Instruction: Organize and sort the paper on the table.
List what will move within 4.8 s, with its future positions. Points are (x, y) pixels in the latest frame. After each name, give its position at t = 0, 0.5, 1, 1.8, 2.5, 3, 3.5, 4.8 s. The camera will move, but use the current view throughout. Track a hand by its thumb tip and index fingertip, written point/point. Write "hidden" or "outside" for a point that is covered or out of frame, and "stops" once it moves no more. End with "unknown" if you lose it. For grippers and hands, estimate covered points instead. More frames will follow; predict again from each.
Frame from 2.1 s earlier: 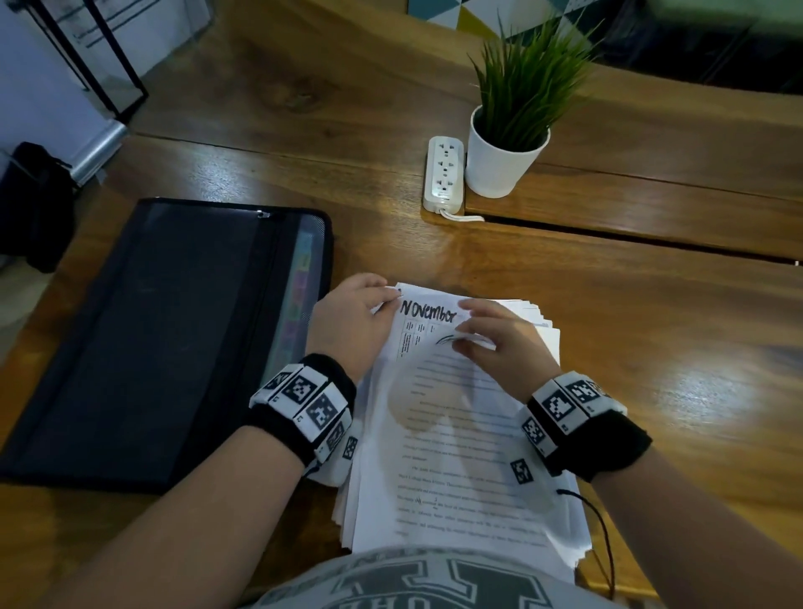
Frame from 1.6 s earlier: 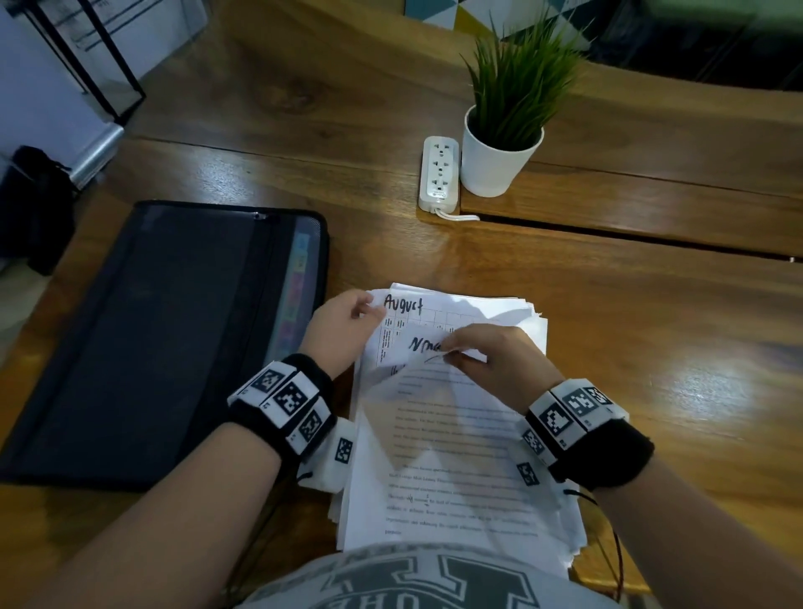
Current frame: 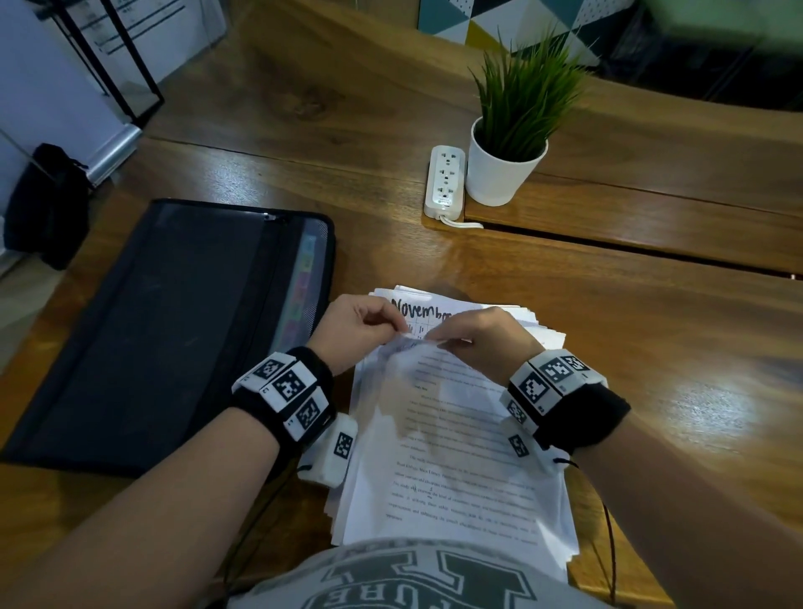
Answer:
left hand: (391, 332)/(405, 332) (384, 306)/(380, 303) (408, 319)/(399, 296) (389, 294)/(383, 301) (380, 309)/(385, 308) (396, 316)/(402, 312) (396, 331)/(406, 325) (404, 340)/(402, 326)
right hand: (443, 345)/(424, 336) (456, 358)/(438, 353) (451, 357)/(434, 346) (458, 351)/(448, 315) (458, 347)/(444, 342) (451, 350)/(442, 347) (454, 343)/(443, 339) (470, 347)/(464, 342)

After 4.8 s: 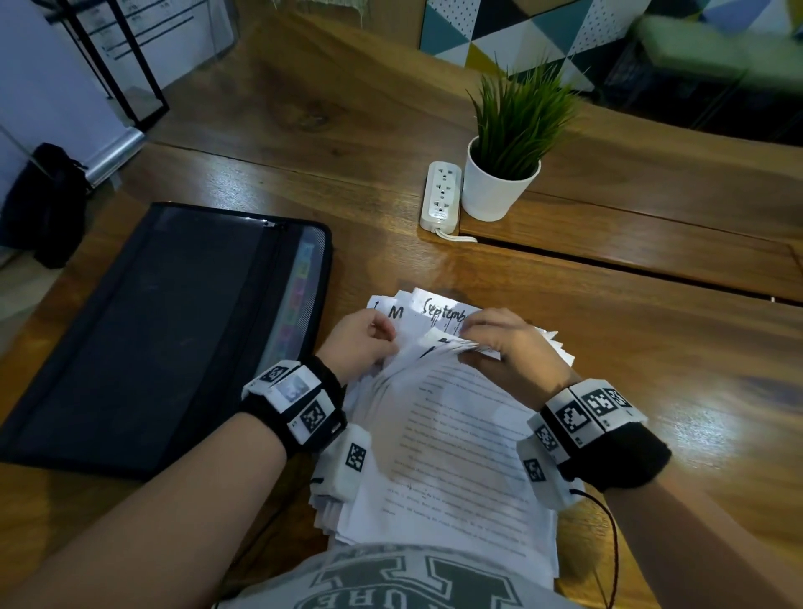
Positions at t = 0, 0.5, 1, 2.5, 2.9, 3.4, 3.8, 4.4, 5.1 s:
left hand: (396, 348)/(395, 334) (370, 335)/(385, 330) (389, 321)/(386, 314) (393, 347)/(393, 323) (379, 342)/(389, 328) (380, 322)/(386, 318) (401, 351)/(398, 351) (396, 330)/(396, 308) (399, 338)/(394, 325)
right hand: (461, 357)/(455, 351) (440, 355)/(429, 324) (458, 379)/(448, 368) (461, 371)/(451, 335) (475, 382)/(464, 371) (470, 380)/(465, 373) (470, 381)/(459, 377) (464, 368)/(467, 357) (475, 383)/(461, 376)

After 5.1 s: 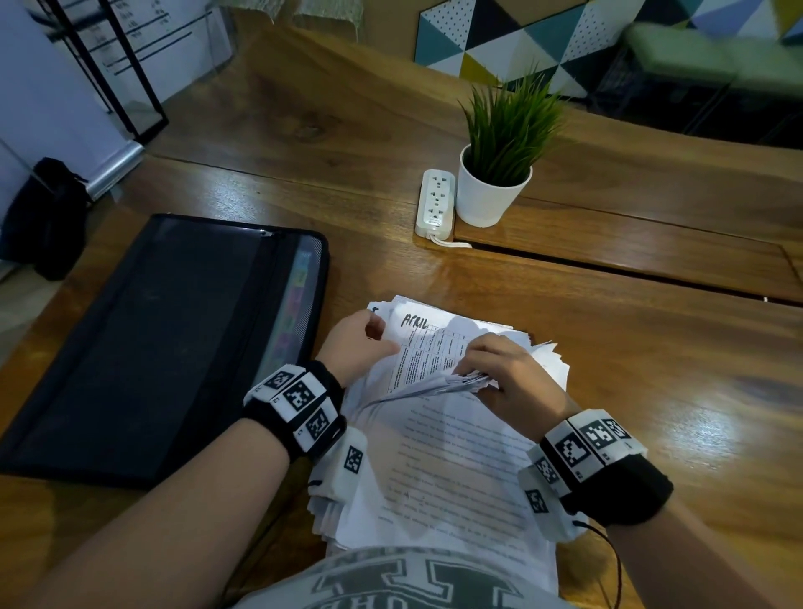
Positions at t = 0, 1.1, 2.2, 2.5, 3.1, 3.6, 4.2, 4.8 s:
sheets labeled January: hidden hidden hidden hidden (418, 335) (421, 350) (437, 348) (439, 346)
left hand: (395, 344)/(390, 331) (403, 361)/(403, 342) (409, 346)/(417, 364) (380, 334)/(379, 330) (400, 371)/(412, 373) (379, 349)/(378, 335) (401, 357)/(389, 336) (414, 361)/(406, 317)
right hand: (470, 387)/(457, 380) (463, 375)/(458, 310) (463, 378)/(454, 358) (479, 393)/(467, 384) (479, 380)/(464, 359) (476, 390)/(461, 379) stops

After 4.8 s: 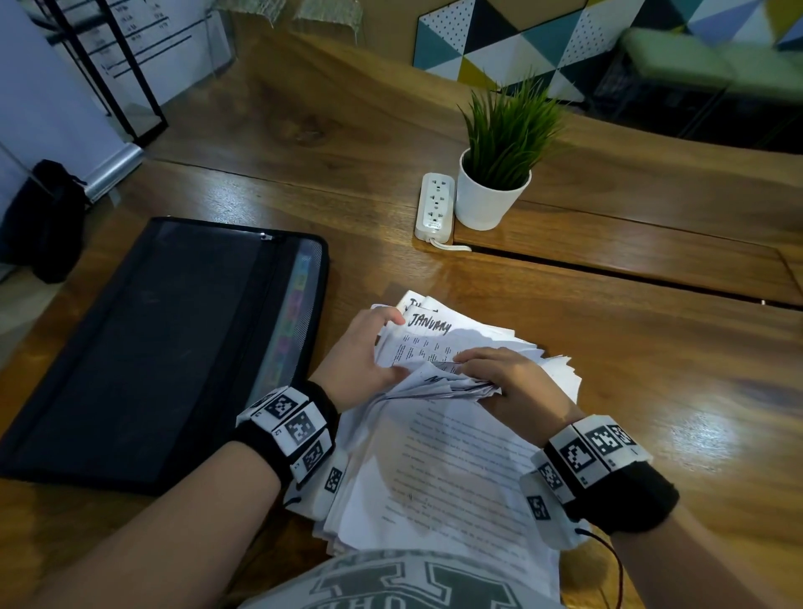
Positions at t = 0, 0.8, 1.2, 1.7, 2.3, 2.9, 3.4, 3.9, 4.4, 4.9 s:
stack of printed papers: (449, 452) (450, 453) (453, 456) (443, 450) (526, 459) (526, 459) (442, 451) (435, 453) (437, 439) (440, 440)
sheets labeled January: (439, 349) (434, 350) (428, 338) (305, 290) (408, 385) (449, 444) (451, 448) (447, 452) (443, 465) (445, 458)
sheets labeled February: (376, 315) (376, 315) hidden hidden hidden hidden hidden hidden (373, 320) (405, 327)
left hand: (414, 364)/(406, 320) (402, 372)/(406, 362) (382, 351)/(383, 347) (252, 265)/(256, 258) (348, 346)/(352, 334) (400, 337)/(408, 330) (401, 333)/(411, 326) (367, 339)/(366, 321) (368, 333)/(374, 332) (380, 323)/(379, 324)
right hand: (473, 394)/(456, 382) (474, 391)/(459, 378) (476, 384)/(462, 375) (429, 342)/(422, 317) (522, 266)/(503, 281) (506, 342)/(490, 345) (443, 344)/(435, 332) (437, 358)/(429, 342) (463, 397)/(457, 397) (458, 380)/(448, 371)

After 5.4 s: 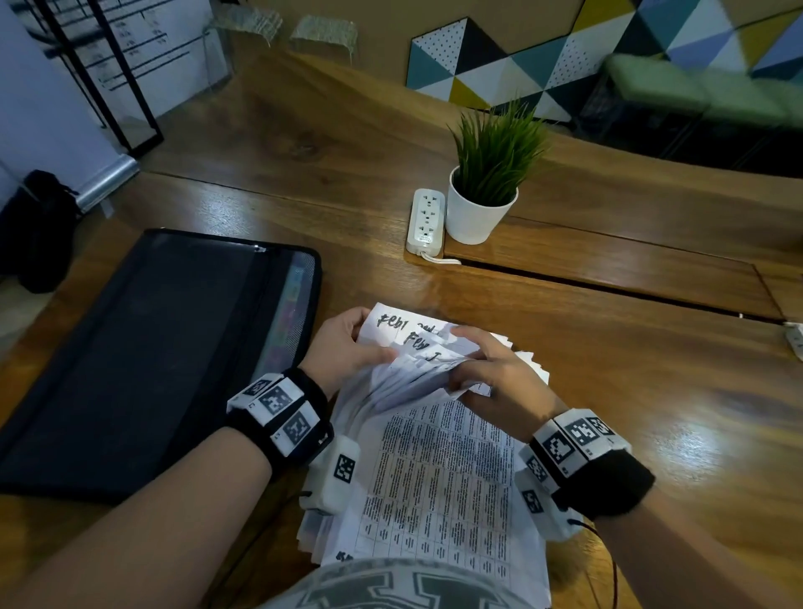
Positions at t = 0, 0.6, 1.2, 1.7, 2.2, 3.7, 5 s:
stack of printed papers: (433, 450) (433, 453) (420, 454) outside outside (430, 468) (431, 450)
sheets labeled January: (439, 467) (442, 469) (436, 448) (488, 461) (467, 463) (442, 474) (444, 463)
sheets labeled February: (401, 334) (374, 338) (214, 213) (377, 353) (389, 400) hidden hidden
left hand: (394, 359)/(387, 331) (342, 324)/(351, 327) (97, 137)/(110, 170) (330, 298)/(338, 304) (379, 363)/(389, 357) (382, 367)/(380, 363) (377, 355)/(385, 355)
right hand: (462, 397)/(452, 395) (445, 372)/(432, 360) (437, 346)/(430, 332) (540, 366)/(511, 348) (457, 356)/(454, 340) (451, 396)/(445, 393) (459, 392)/(443, 385)

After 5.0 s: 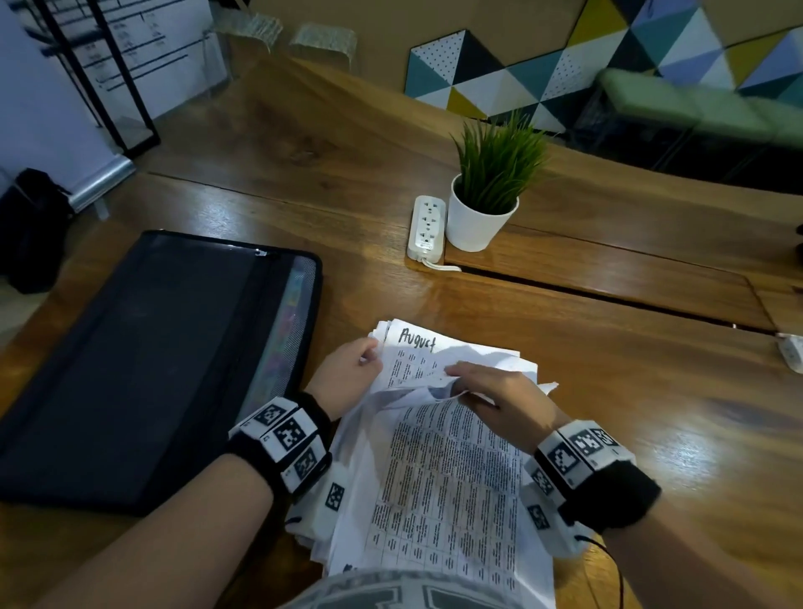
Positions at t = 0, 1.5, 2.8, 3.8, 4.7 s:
stack of printed papers: (439, 458) (445, 466) (445, 470) stops
sheets labeled January: (445, 471) (447, 476) (449, 480) (446, 480) (446, 487)
left hand: (379, 361)/(386, 361) (400, 365)/(411, 370) (382, 363)/(383, 354) (393, 397)/(409, 397) (405, 399)/(396, 369)

